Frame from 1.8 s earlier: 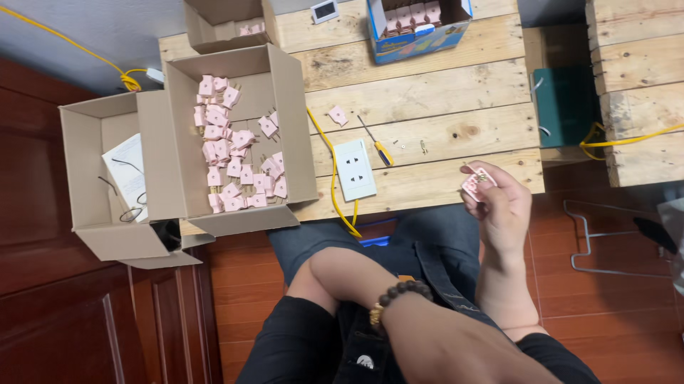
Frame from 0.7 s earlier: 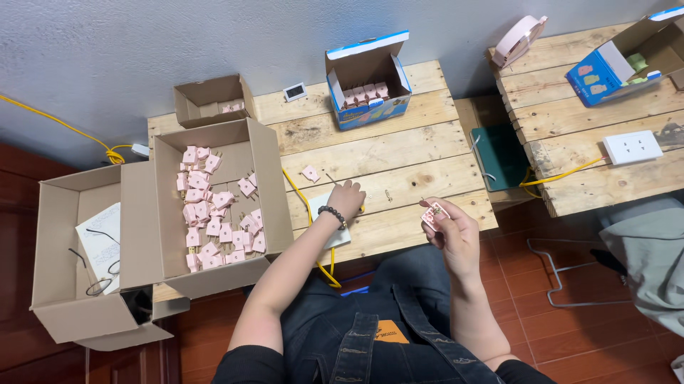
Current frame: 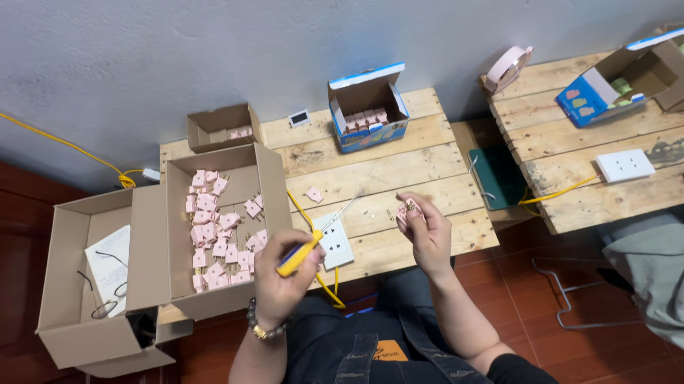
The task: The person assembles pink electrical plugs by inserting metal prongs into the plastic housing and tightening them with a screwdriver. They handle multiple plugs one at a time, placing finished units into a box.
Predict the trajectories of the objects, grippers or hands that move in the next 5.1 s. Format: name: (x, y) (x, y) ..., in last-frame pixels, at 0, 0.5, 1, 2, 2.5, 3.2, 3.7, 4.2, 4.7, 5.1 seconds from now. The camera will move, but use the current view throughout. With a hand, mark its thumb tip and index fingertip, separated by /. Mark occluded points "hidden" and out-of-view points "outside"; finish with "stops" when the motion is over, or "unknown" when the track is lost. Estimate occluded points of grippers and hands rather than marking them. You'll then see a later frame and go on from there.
yellow-handled screwdriver: (318, 235) (359, 252) (357, 255) (352, 255) (363, 263) (349, 254) (350, 255) (355, 253) (360, 251) (351, 266)
pink plug housing: (407, 213) (400, 217) (397, 220) (399, 223) (396, 227) (402, 226) (400, 227) (390, 231) stops
left hand: (316, 252)/(312, 242) (359, 265)/(352, 251) (360, 269)/(351, 255) (370, 256)/(348, 219) (380, 269)/(367, 226) (347, 269)/(344, 255) (349, 267)/(344, 254) (357, 258)/(351, 252) (346, 251)/(358, 230) (378, 275)/(377, 239)
right hand: (412, 209)/(399, 199) (405, 218)/(396, 201) (403, 223)/(393, 205) (403, 228)/(398, 209) (398, 234)/(395, 215) (407, 228)/(398, 213) (404, 229)/(396, 214) (394, 234)/(385, 219) (392, 235)/(387, 218) (394, 236)/(389, 224)

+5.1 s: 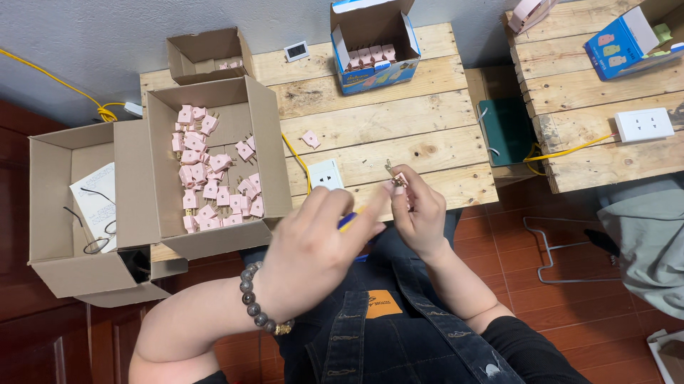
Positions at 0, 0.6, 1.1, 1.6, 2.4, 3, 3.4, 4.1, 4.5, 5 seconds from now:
yellow-handled screwdriver: (356, 214) (365, 208) (366, 207) (367, 206) (317, 192) (322, 213) (307, 215) (332, 181) (360, 184) (351, 193)
pink plug housing: (399, 182) (397, 183) (394, 182) (389, 183) (414, 162) (410, 173) (408, 164) (405, 169) (405, 169) (409, 178)
brass plug prong: (391, 162) (391, 162) (391, 162) (391, 162) (391, 162) (391, 162) (391, 162) (372, 173) (379, 185) (376, 196)
left hand: (383, 226)/(385, 188) (363, 214)/(389, 196) (368, 217)/(410, 204) (366, 232)/(402, 221) (305, 195)/(309, 166) (311, 206)/(313, 191) (298, 212)/(299, 199) (350, 187)/(337, 197) (371, 188)/(372, 185) (369, 193)/(368, 193)
right hand: (399, 187)/(394, 174) (400, 188)/(396, 170) (397, 186)/(393, 171) (394, 188)/(388, 173) (416, 163)/(409, 152) (408, 174)/(413, 168) (390, 170)/(399, 161) (373, 179)/(374, 176) (378, 193)/(383, 183) (400, 191)/(424, 173)

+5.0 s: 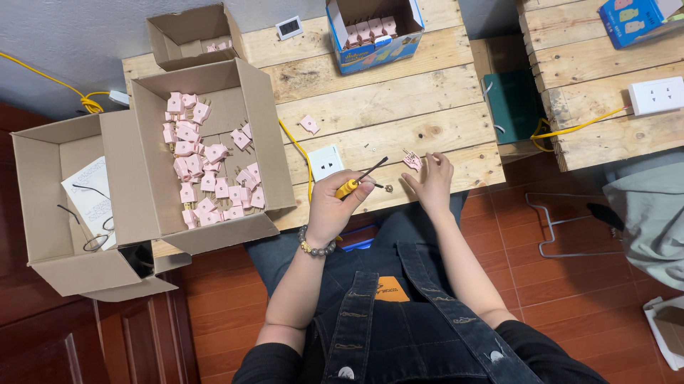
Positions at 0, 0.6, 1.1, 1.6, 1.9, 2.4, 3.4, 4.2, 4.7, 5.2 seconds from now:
yellow-handled screwdriver: (356, 181) (328, 203) (353, 198) (350, 196) (352, 199) (354, 205) (374, 228) (399, 241) (379, 243) (395, 260)
pink plug housing: (413, 161) (414, 159) (395, 158) (390, 178) (391, 179) (390, 178) (402, 162) (405, 165) (403, 168) (398, 171)
brass plug prong: (384, 187) (362, 192) (378, 177) (374, 177) (373, 181) (374, 176) (382, 155) (387, 149) (385, 153) (380, 156)
left hand: (374, 181)/(373, 181) (352, 190)/(352, 189) (369, 172)/(368, 170) (365, 172)/(365, 172) (366, 174)/(366, 174) (361, 177)/(362, 177) (350, 225)/(352, 208) (385, 222)/(369, 206) (373, 213)/(372, 199) (361, 216)/(401, 183)
right hand: (404, 175)/(428, 155) (409, 165)/(420, 156) (396, 177)/(401, 152) (392, 193)/(390, 166) (394, 191)/(387, 167) (387, 185)/(383, 164) (396, 163)/(403, 148) (396, 162)/(408, 150) (394, 164)/(406, 153) (387, 170)/(402, 161)

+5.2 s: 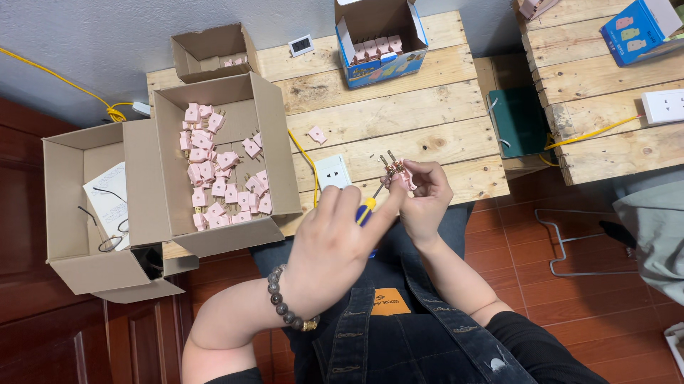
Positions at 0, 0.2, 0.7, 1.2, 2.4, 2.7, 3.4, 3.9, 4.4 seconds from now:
yellow-handled screwdriver: (372, 201) hidden (349, 193) (335, 198) (389, 170) (428, 124) (397, 132) stops
pink plug housing: (402, 176) (401, 177) (407, 174) (407, 174) (414, 171) (431, 154) (450, 161) (429, 164) (411, 165)
pink plug cover: (316, 134) (316, 134) (316, 134) (316, 134) (316, 134) (316, 134) (316, 134) (352, 145) (394, 158)
brass plug prong: (385, 162) (383, 163) (390, 159) (389, 159) (394, 156) (417, 140) (442, 150) (420, 152) (404, 151)
left hand: (363, 215)/(401, 183) (367, 202)/(373, 167) (338, 210)/(359, 162) (370, 195)/(373, 160) (395, 208)/(399, 168) (377, 175)/(383, 160) (402, 161)/(397, 143) (322, 130)/(322, 128) (403, 175)/(394, 141)
right hand: (391, 176)/(405, 167) (395, 175)/(405, 167) (401, 171)/(412, 164) (400, 171)/(411, 165) (405, 168)/(417, 160) (424, 152)/(436, 139) (451, 164)/(454, 152) (432, 164)/(429, 154) (422, 167)/(415, 153)

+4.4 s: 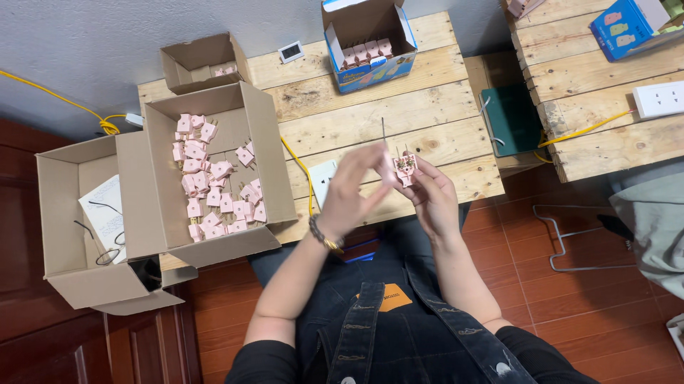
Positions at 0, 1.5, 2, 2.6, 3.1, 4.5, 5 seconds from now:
pink plug housing: (405, 169) (425, 172) (418, 172) (408, 174) (421, 166) (407, 183) (414, 175)
pink plug cover: (387, 164) (425, 169) (418, 170) (408, 172) (422, 164) (408, 182) (414, 173)
brass plug prong: (398, 156) (418, 154) (411, 157) (398, 159) hidden (403, 168) (412, 161)
left hand: (396, 181)/(386, 148) (359, 164)/(362, 163) (392, 159)/(395, 152) (403, 177)/(404, 177) (370, 139)/(367, 142) (396, 179)/(403, 178) (408, 179)/(405, 172)
right hand: (416, 171)/(408, 156) (428, 174)/(424, 165) (415, 181)/(418, 166) (400, 184)/(411, 166) (420, 173)/(421, 162) (409, 187)/(408, 176) (408, 182)/(410, 174)

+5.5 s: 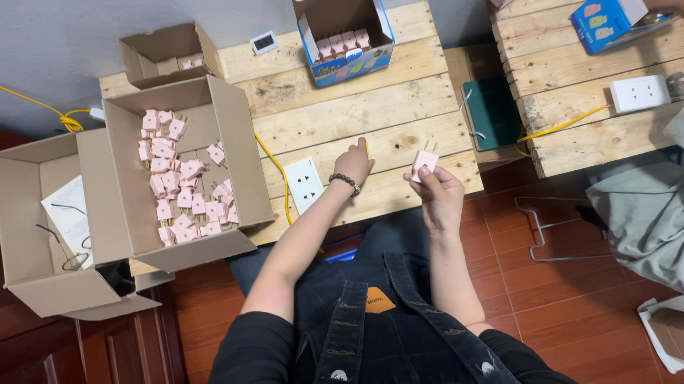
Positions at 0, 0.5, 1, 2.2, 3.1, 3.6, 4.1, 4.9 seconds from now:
yellow-handled screwdriver: (366, 147) (311, 184) (326, 232) (315, 236) (324, 223) (326, 229) (327, 229) (307, 238)
pink plug housing: (424, 164) (389, 164) (380, 170) (379, 175) (378, 172) (376, 174) stops
pink plug cover: (425, 162) (389, 161) (380, 168) (379, 174) (378, 171) (376, 173) stops
brass plug prong: (426, 146) (389, 144) (379, 150) (380, 155) (376, 153) (374, 154) stops
left hand: (373, 162)/(362, 145) (283, 200)/(306, 197) (305, 256)/(315, 231) (325, 239)/(335, 222) (326, 243)/(361, 219) (336, 243)/(371, 225) (329, 244)/(375, 228) (315, 236)/(332, 201)
right hand: (421, 167)/(420, 165) (380, 173)/(385, 164) (370, 181)/(377, 171) (366, 186)/(376, 174) (369, 184)/(379, 173) (367, 184)/(377, 173) (367, 186)/(377, 175) (365, 189)/(376, 177)

